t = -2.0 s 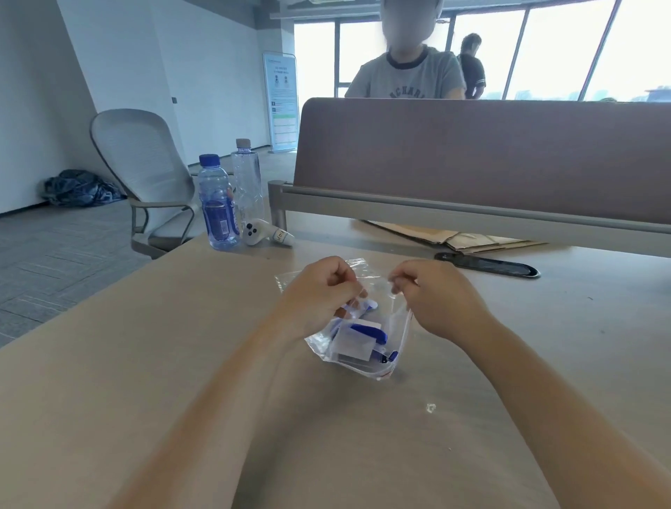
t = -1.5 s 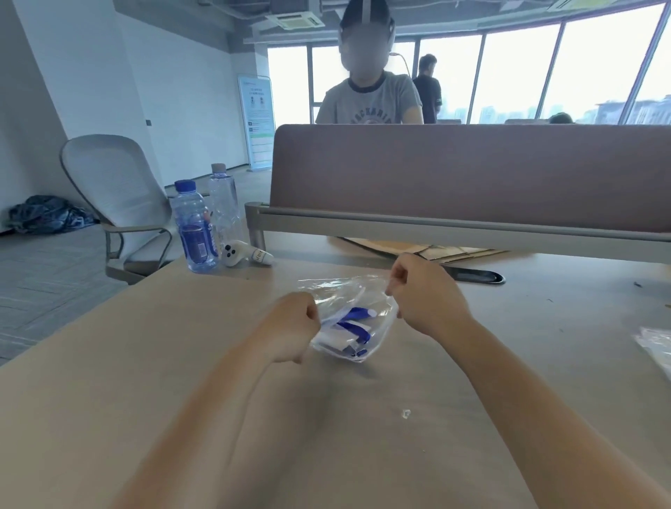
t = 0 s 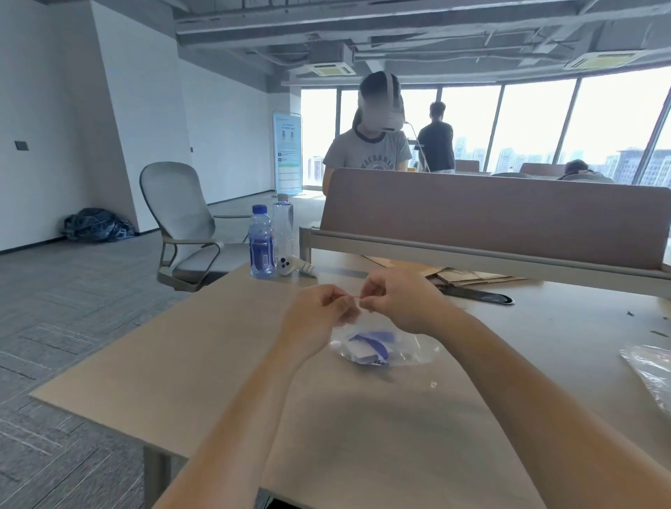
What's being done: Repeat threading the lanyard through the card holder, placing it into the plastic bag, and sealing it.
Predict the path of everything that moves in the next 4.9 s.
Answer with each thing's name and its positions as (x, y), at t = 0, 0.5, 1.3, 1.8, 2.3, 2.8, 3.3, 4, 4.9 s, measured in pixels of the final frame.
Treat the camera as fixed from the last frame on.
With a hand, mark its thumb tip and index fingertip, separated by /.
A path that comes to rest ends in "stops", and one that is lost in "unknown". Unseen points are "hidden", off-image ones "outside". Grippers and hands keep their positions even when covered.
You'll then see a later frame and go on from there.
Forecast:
clear zip bag with blue lanyard and card holder: (380, 339) (377, 342) (392, 340) (400, 336) (408, 301) (453, 243) (584, 160) outside outside
left hand: (347, 301)/(353, 308) (341, 299)/(347, 307) (390, 302)/(388, 306) (393, 301)/(393, 309) (373, 262)/(375, 269) (428, 202)/(431, 207) (536, 139)/(538, 143) outside (656, 324)/(656, 329)
right hand: (359, 300)/(360, 301) (357, 300)/(359, 304) (404, 305)/(406, 306) (441, 304)/(441, 311) (467, 264)/(471, 271) (495, 212)/(495, 215) (655, 141)/(660, 135) outside outside

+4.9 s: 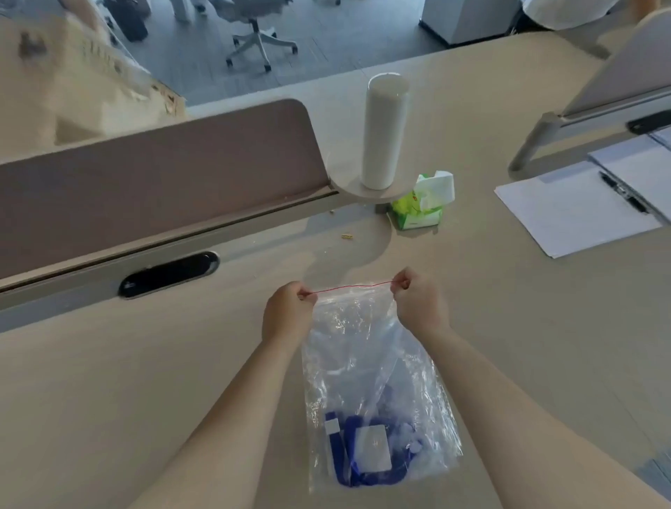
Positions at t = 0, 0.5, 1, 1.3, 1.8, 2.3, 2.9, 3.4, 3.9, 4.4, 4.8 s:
clear zip bag with blue lanyard and card holder: (367, 386) (370, 391) (370, 390) (370, 391) (364, 390) (367, 383) (413, 274) outside outside outside outside
stack of clear zip bags with lanyards: (386, 386) (386, 386) (386, 386) (386, 386) (380, 383) (382, 373) (424, 266) outside outside outside outside
left hand: (311, 295)/(312, 299) (318, 302)/(300, 315) (309, 305)/(312, 306) (312, 308)/(303, 315) (301, 311)/(310, 316) (321, 295)/(317, 304) (329, 203)/(340, 223) outside unknown
right hand: (400, 288)/(391, 288) (396, 291)/(388, 291) (403, 296)/(401, 291) (408, 309)/(411, 316) (407, 303)/(400, 305) (400, 291)/(401, 289) (520, 241)/(530, 242) outside unknown

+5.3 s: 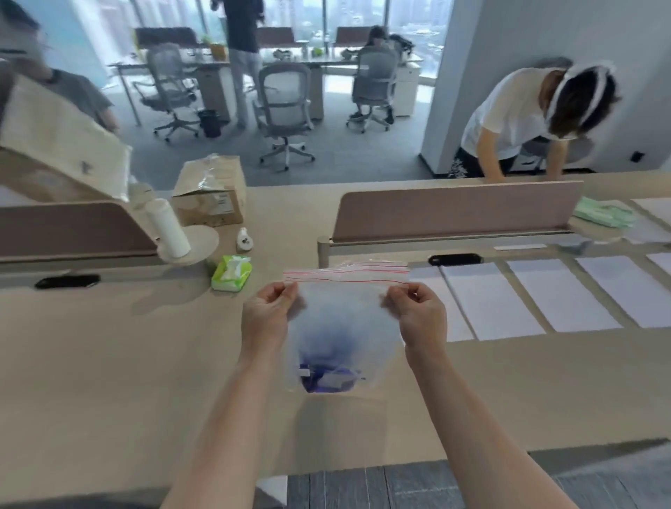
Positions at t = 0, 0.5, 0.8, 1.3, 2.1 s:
clear zip bag with blue lanyard and card holder: (341, 332) (339, 381) (335, 357) (337, 353) (337, 347)
stack of clear zip bags with lanyards: (345, 325) (343, 373) (339, 350) (343, 348) (346, 344)
left hand: (293, 284)/(296, 288) (293, 332)/(298, 340) (299, 308)/(302, 317) (305, 294)/(305, 304) (311, 286)/(307, 286)
right hand: (392, 288)/(391, 291) (374, 328)/(373, 332) (368, 307)/(367, 309) (363, 290)/(361, 294) (358, 288)/(362, 284)

